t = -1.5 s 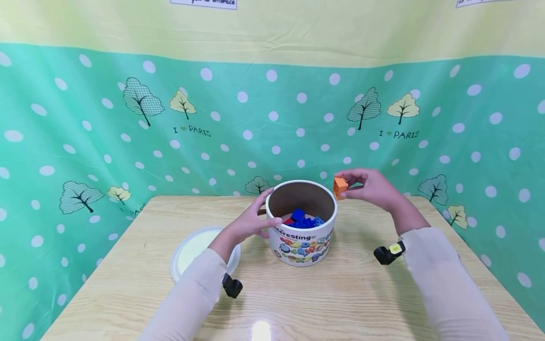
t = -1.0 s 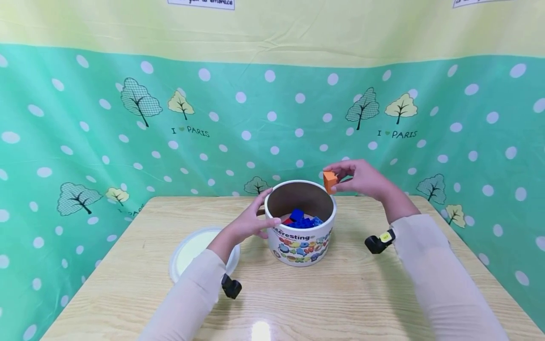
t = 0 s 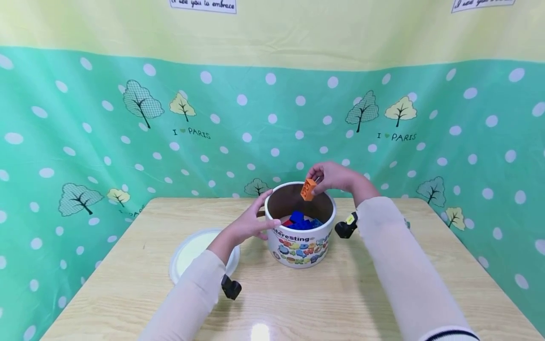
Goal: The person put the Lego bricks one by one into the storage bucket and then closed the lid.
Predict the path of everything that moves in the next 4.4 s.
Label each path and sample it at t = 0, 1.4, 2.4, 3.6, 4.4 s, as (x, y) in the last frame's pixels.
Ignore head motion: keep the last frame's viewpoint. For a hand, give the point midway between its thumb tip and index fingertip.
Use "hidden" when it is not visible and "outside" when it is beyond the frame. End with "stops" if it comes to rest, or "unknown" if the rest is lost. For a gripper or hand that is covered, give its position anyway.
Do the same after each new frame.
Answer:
orange Lego brick: (308, 189) (303, 221) stops
right hand: (308, 188) (325, 186) (366, 200) (410, 213) (406, 220)

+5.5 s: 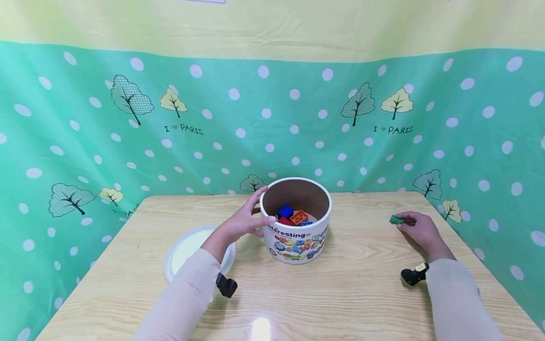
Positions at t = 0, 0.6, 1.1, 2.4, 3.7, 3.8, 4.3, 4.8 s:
green Lego brick: (397, 220) (389, 219) (381, 216) (344, 187) (303, 177) (300, 182) (298, 216) (298, 216)
right hand: (396, 222) (389, 223) (382, 219) (343, 188) (302, 178) (301, 178) (301, 181) (303, 192)

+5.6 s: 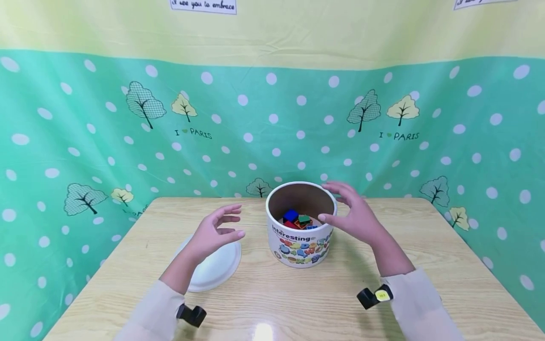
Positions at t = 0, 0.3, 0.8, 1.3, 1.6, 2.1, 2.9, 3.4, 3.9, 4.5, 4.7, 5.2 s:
round white bucket lid: (207, 260) (207, 260) (207, 260) (207, 260) (207, 260) (207, 260) (207, 260) (205, 260) (203, 260) (197, 256) (195, 248) (195, 228)
left hand: (238, 221) (222, 224) (196, 231) (177, 242) (167, 249) (158, 254) (164, 260) (169, 264) (168, 263) (161, 258) (158, 251) (156, 229)
right hand: (319, 202) (316, 208) (303, 224) (288, 235) (268, 249) (242, 260) (231, 258) (233, 258) (232, 257) (228, 251) (226, 245) (230, 225)

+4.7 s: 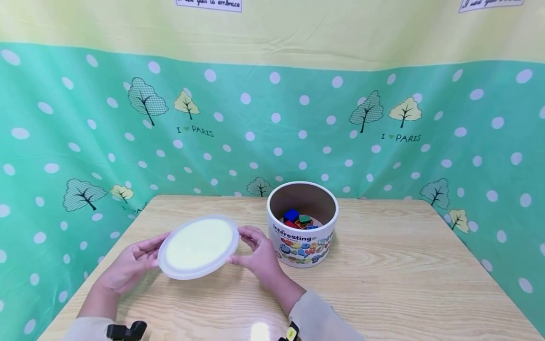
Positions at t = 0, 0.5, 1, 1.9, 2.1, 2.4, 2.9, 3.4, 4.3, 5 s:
round white bucket lid: (198, 246) (200, 225) (223, 210) (272, 196) (278, 193) (284, 189) (292, 184) (293, 193) (305, 201) (303, 206)
left hand: (159, 249) (157, 226) (177, 206) (224, 192) (230, 192) (237, 191) (248, 183) (252, 183) (271, 203) (271, 206)
right hand: (227, 244) (233, 224) (264, 210) (315, 198) (320, 199) (327, 196) (334, 189) (331, 201) (339, 208) (333, 211)

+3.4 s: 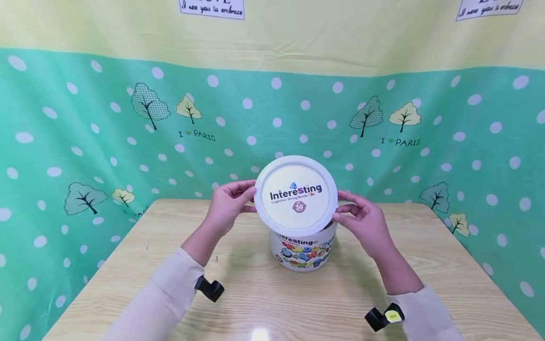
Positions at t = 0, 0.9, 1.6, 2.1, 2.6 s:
round white bucket lid: (295, 196) (306, 205) (304, 209) stops
left hand: (254, 186) (273, 206) (273, 210) stops

